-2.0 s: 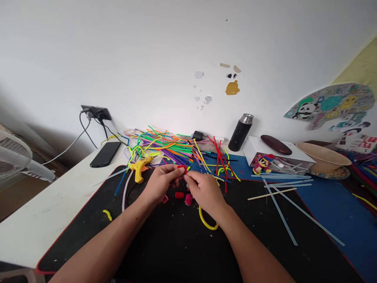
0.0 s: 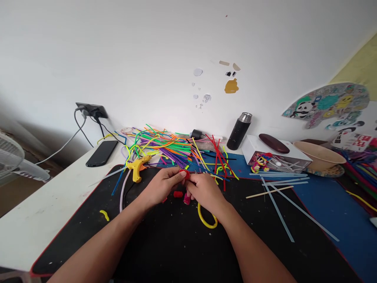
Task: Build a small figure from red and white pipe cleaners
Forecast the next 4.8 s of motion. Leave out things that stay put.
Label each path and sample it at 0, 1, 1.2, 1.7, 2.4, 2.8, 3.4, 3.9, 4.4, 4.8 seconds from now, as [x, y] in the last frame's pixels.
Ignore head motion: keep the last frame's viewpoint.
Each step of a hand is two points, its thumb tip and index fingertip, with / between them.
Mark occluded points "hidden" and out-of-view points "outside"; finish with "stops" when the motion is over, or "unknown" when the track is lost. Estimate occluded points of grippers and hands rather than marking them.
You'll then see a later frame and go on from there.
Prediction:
red pipe cleaner coil: [186, 176] [183, 171] [184, 176] [184, 191] [186, 192] [183, 181] [183, 173] [185, 181] stops
left hand: [191, 173]/[182, 185] [186, 167]/[178, 179] [187, 172]/[180, 184] [186, 191]/[178, 201] [185, 194]/[176, 201] [184, 181]/[176, 190] [185, 168]/[177, 179] [189, 179]/[176, 188] [191, 179]/[186, 190] [192, 179]/[185, 189]
right hand: [183, 180]/[184, 192] [182, 175]/[185, 188] [179, 180]/[183, 191] [175, 199]/[184, 201] [187, 190]/[189, 197] [188, 180]/[188, 190] [183, 180]/[184, 192] [188, 180]/[184, 187] [186, 175]/[184, 182] [184, 174]/[185, 177]

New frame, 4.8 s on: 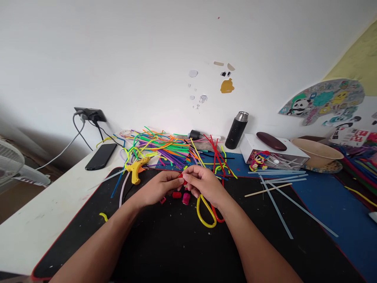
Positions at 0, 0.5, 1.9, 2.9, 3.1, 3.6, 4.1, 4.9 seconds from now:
red pipe cleaner coil: [183, 180] [185, 182] [183, 174] [180, 169] [181, 169] [181, 169] [183, 169] [181, 171]
left hand: [189, 179]/[183, 190] [190, 183]/[189, 192] [187, 174]/[178, 183] [185, 170]/[181, 180] [186, 170]/[181, 182] [185, 169]/[179, 183] [184, 170]/[183, 179] [182, 168]/[182, 176]
right hand: [181, 174]/[183, 177] [181, 172]/[185, 178] [182, 172]/[185, 176] [183, 170]/[186, 170] [182, 170]/[185, 170] [183, 170]/[187, 172] stops

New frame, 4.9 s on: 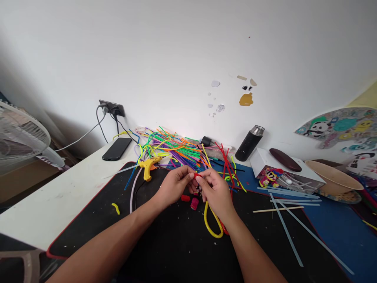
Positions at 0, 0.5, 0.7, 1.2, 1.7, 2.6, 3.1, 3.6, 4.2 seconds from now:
left hand: [200, 173]/[196, 181] [201, 176]/[195, 174] [201, 175]/[195, 174] [201, 176]/[195, 176] [198, 172]/[191, 172] [198, 172]/[192, 173] [199, 174]/[194, 175] stops

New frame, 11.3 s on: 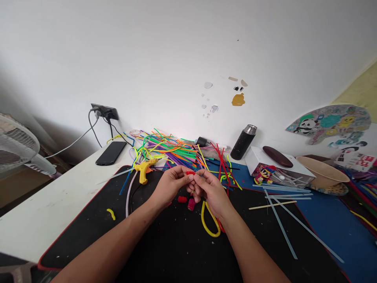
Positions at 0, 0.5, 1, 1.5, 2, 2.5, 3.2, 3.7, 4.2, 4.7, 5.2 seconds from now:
red pipe cleaner coil: [182, 200] [182, 200] [182, 200] [182, 200] [182, 200] [182, 200] [182, 200] [182, 200] [182, 200] [183, 199] [184, 171]
left hand: [197, 176]/[194, 176] [195, 172]/[197, 177] [195, 172]/[194, 174] [194, 180]/[193, 173] [192, 179]/[193, 176] [193, 180]/[193, 178] [196, 178]/[195, 175] [197, 177]/[194, 174] [197, 177]/[194, 174] [182, 196]/[182, 196] [187, 175]/[183, 174]

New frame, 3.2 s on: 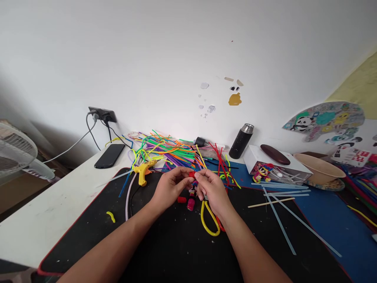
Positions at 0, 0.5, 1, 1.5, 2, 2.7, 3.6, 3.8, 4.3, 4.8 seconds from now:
red pipe cleaner coil: [192, 175] [193, 175] [191, 174] [192, 173] [190, 174] [186, 180] [185, 182] [189, 176] stops
red pipe cleaner coil: [181, 200] [181, 200] [181, 200] [182, 200] [183, 172] [187, 173] [185, 175] [183, 185] [181, 197] [181, 197]
left hand: [194, 179]/[193, 175] [195, 178]/[193, 174] [195, 177]/[193, 174] [181, 197]/[182, 197] [185, 175]/[181, 175] [189, 173]/[186, 176] [186, 174]/[184, 179] [183, 184]/[181, 187] [185, 180]/[186, 176] [189, 181]/[189, 179]
right hand: [195, 172]/[197, 179] [196, 171]/[197, 180] [193, 174]/[193, 178] [194, 173]/[196, 179] [192, 174]/[195, 182] [187, 180]/[189, 186] [186, 181]/[190, 188] [190, 176]/[193, 184] stops

